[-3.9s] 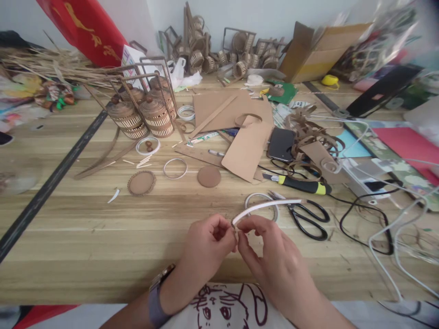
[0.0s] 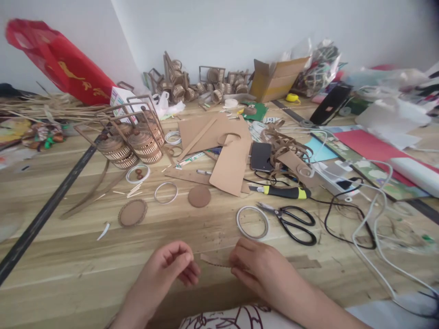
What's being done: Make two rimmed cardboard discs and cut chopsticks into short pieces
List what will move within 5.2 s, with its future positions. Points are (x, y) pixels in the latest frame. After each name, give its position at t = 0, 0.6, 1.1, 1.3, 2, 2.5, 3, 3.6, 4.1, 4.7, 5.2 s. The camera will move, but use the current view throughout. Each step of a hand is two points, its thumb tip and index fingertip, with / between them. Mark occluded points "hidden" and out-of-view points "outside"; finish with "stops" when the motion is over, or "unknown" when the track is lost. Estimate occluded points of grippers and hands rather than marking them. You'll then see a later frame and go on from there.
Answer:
brown cardboard strip with a serrated edge: (225, 265) (233, 245) (294, 247) (284, 235) (277, 231) stops
plain round cardboard disc: (199, 196) (202, 195) (182, 214) (190, 234) (213, 242) (214, 242) (215, 242) (216, 241) (217, 240) (223, 239) (216, 242)
left hand: (193, 253)/(189, 264) (201, 200)/(197, 191) (184, 216)/(180, 209) (197, 236)/(199, 232) (211, 246)/(219, 242) (212, 245)/(220, 241) (214, 245)/(221, 241) (213, 245)/(221, 241) (214, 244)/(222, 239) (214, 243)/(221, 242) (206, 250)/(208, 239)
right hand: (239, 266)/(234, 271) (245, 242)/(245, 247) (240, 239)/(241, 246) (236, 237)/(237, 243) (231, 236)/(234, 241) (232, 237)/(233, 240) (231, 236)/(233, 240) (231, 236)/(233, 239) (232, 235)/(232, 239) (232, 242)/(230, 237) (229, 241)/(232, 245)

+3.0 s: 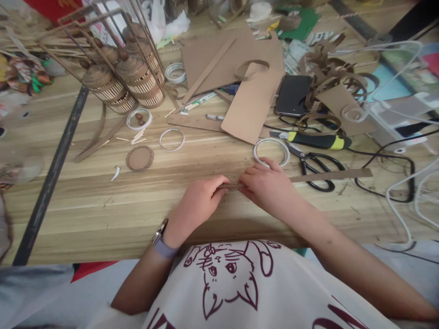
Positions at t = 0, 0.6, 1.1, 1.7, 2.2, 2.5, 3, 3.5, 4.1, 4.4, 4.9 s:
brown cardboard strip with a serrated edge: (300, 178) (301, 178) (300, 179) (300, 181) (298, 179) (296, 174) (305, 174) (258, 188) (302, 185) (303, 184) (301, 181)
plain round cardboard disc: (225, 186) (226, 186) (228, 185) (234, 184) (225, 187) (230, 185) (236, 181) (236, 181) (236, 182) (236, 182) (234, 185)
left hand: (224, 189)/(232, 186) (223, 189)/(232, 186) (224, 189)/(232, 185) (224, 188)/(231, 187) (215, 193)/(218, 184) (218, 192)/(219, 195) (217, 189)/(219, 193) (213, 188)/(215, 194) stops

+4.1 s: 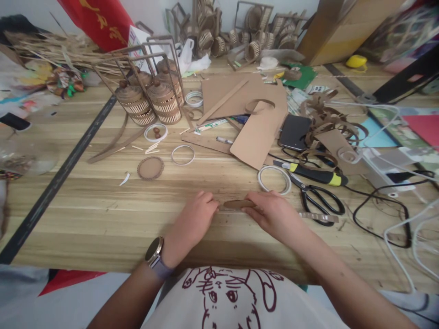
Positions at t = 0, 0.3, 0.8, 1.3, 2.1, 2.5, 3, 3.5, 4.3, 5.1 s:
brown cardboard strip with a serrated edge: (303, 216) (304, 215) (302, 211) (300, 210) (301, 211) (299, 210) (298, 209) (296, 209) (310, 212) (293, 195)
plain round cardboard disc: (239, 204) (240, 203) (237, 206) (234, 206) (236, 207) (235, 205) (235, 205) (236, 206) (235, 197) (219, 186)
left hand: (217, 207)/(219, 213) (217, 207)/(219, 212) (217, 207)/(217, 213) (216, 208)/(218, 212) (218, 208)/(227, 202) (221, 208)/(223, 194) (218, 205)/(225, 206) (219, 205)/(225, 208) (238, 202)/(235, 195) (229, 191)/(222, 186)
right hand: (246, 207)/(247, 210) (248, 206)/(248, 209) (246, 208)/(247, 211) (244, 207)/(246, 212) (243, 208)/(245, 211) (245, 207)/(245, 209) (245, 208)/(245, 210) (245, 207)/(243, 210) (241, 202)/(243, 201) (255, 201)/(250, 202)

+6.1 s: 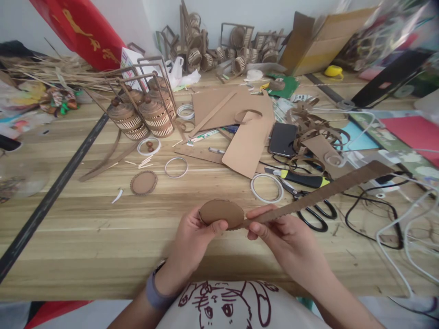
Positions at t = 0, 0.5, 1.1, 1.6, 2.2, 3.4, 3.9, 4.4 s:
brown cardboard strip with a serrated edge: (312, 197) (302, 197) (292, 200) (273, 210) (256, 219) (236, 232) (235, 239) (239, 209)
plain round cardboard disc: (222, 214) (225, 222) (230, 221) (222, 222) (230, 231) (230, 242) (232, 247) (227, 219)
left hand: (231, 220)/(228, 211) (232, 228)/(228, 221) (236, 232)/(230, 212) (231, 223)/(221, 220) (237, 236)/(231, 234) (240, 243)/(231, 247) (248, 249)/(228, 256) (240, 231)/(223, 193)
right hand: (247, 220)/(246, 222) (246, 226)/(249, 236) (243, 230)/(247, 241) (254, 223)/(252, 217) (251, 231)/(249, 235) (249, 231)/(244, 232) (249, 239)/(246, 256) (247, 220)/(245, 223)

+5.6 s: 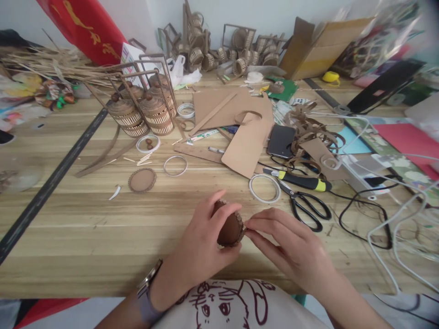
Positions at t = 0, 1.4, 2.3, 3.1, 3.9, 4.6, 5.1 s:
brown cardboard strip with a serrated edge: (241, 225) (230, 221) (227, 223) (224, 225) (230, 216) (231, 210) (232, 210)
plain round cardboard disc: (228, 228) (219, 226) (215, 227) (211, 224) (219, 216) stops
black-handled scissors: (302, 203) (302, 203) (302, 203) (302, 203) (283, 213) (260, 227) (262, 227)
left hand: (231, 239)/(241, 210) (226, 234)/(231, 208) (226, 240)/(225, 207) (219, 236)/(222, 207) (232, 234)/(225, 192) (235, 235)/(226, 190) (239, 237)/(229, 191)
right hand: (254, 231)/(244, 230) (249, 238)/(236, 239) (241, 235)/(232, 244) (260, 236)/(245, 231) unknown

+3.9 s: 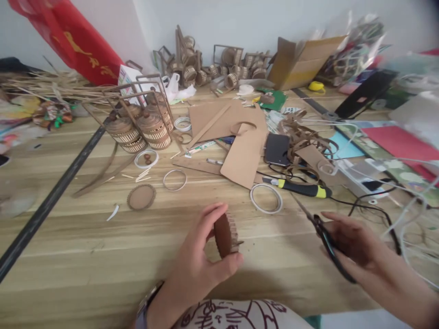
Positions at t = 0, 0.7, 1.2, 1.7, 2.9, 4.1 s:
brown cardboard strip with a serrated edge: (233, 234) (234, 227) (235, 227) (235, 226) (230, 230) (227, 227)
black-handled scissors: (285, 229) (266, 246) (269, 246) (271, 246) (321, 232) (325, 233)
left hand: (236, 254)/(226, 208) (241, 255)/(227, 206) (244, 257)/(230, 207) (242, 251)/(229, 208) (233, 252)/(220, 205) (232, 248)/(215, 208)

